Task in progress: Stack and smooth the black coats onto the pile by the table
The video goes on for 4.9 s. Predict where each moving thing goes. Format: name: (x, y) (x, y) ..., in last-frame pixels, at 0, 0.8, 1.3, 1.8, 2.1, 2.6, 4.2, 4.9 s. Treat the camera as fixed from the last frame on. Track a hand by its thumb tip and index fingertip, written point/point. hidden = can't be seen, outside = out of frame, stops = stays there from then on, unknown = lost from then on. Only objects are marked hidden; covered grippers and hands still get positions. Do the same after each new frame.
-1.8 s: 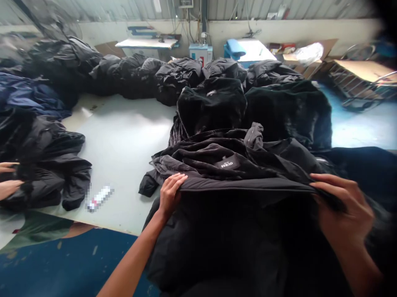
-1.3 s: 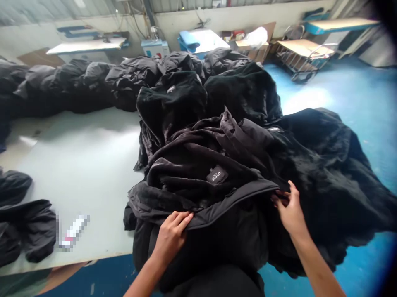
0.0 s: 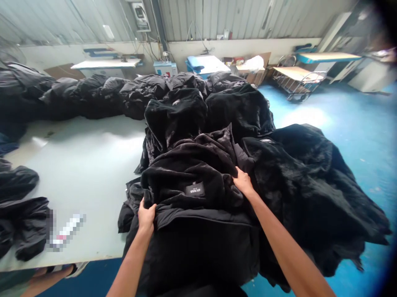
black fur-lined coat: (194, 180) (197, 201) (203, 201) (196, 193) (196, 194) (192, 192) (189, 193) (192, 205)
left hand: (155, 203)/(148, 195) (162, 217)/(152, 209) (158, 222)/(152, 213) (174, 182)/(177, 176) (200, 165)/(192, 161) (196, 152)/(196, 153) (174, 176)/(178, 169) unknown
right hand: (233, 176)/(232, 170) (239, 185)/(249, 179) (233, 171)/(238, 169) (212, 169)/(216, 164) (206, 178)/(208, 168) (209, 188)/(209, 179) (237, 160)/(241, 149) (214, 180)/(214, 176)

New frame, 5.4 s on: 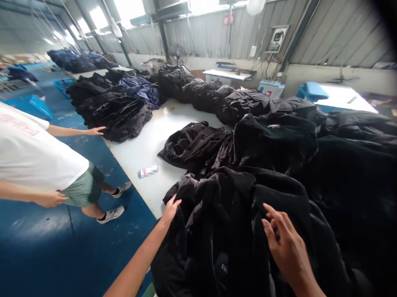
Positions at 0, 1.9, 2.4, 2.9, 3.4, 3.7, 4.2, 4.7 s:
black fur-lined coat: (230, 231) (289, 234) (229, 237) (239, 243) (251, 261) (262, 259) (260, 255) (266, 253)
right hand: (265, 218)/(263, 203) (371, 147)/(350, 134) unknown

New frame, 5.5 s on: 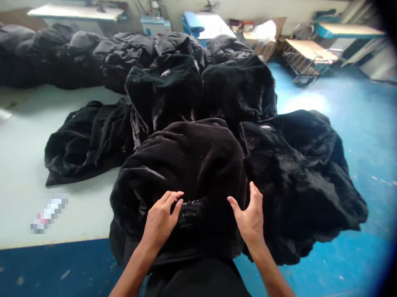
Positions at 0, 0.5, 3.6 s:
left hand: (181, 200)/(185, 194) (215, 173)/(244, 172) (128, 151)/(129, 159)
right hand: (229, 197)/(247, 183) (235, 218)/(230, 206) (234, 140)/(229, 152)

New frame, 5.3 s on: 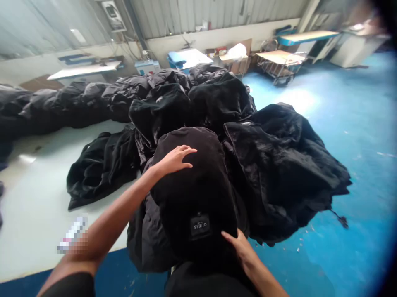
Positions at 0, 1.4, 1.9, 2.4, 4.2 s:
black fur-lined coat: (194, 190) (182, 173) (185, 180) (189, 174) (187, 168)
left hand: (190, 166)/(195, 153) (165, 191)/(164, 188) (168, 213)/(157, 184) (172, 195)/(178, 186) (166, 178)/(171, 174)
right hand: (221, 231)/(222, 224) (217, 175)/(216, 168) (213, 196)/(200, 166) (213, 186)/(202, 177) (211, 180)/(210, 176)

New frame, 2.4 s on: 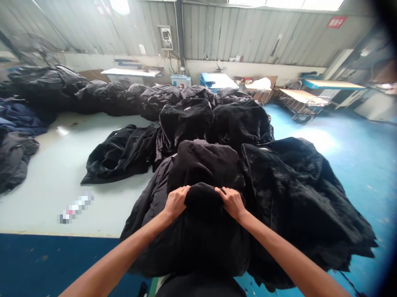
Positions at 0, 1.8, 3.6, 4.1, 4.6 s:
black fur-lined coat: (203, 181) (205, 175) (209, 187) (210, 185) (212, 183)
left hand: (184, 196)/(191, 190) (185, 179)/(189, 176) (199, 206)/(192, 198) (187, 154)/(180, 149) (190, 168)/(188, 165)
right hand: (224, 199)/(215, 188) (224, 193)/(223, 188) (226, 150)/(229, 153) (247, 198)/(260, 190) (229, 185)/(226, 179)

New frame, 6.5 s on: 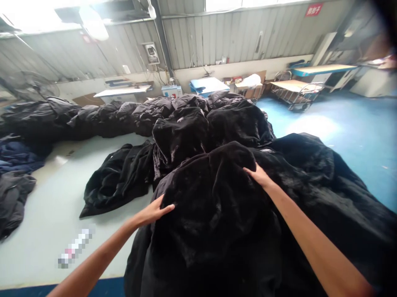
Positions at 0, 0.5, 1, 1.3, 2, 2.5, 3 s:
black fur-lined coat: (214, 210) (213, 215) (205, 223) (205, 223) (203, 205) (205, 213) (203, 205)
left hand: (173, 209)/(174, 199) (185, 226)/(180, 220) (173, 238)/(173, 235) (170, 261)/(173, 249) (166, 173)/(167, 170) (174, 172)/(165, 167) (193, 172)/(191, 162)

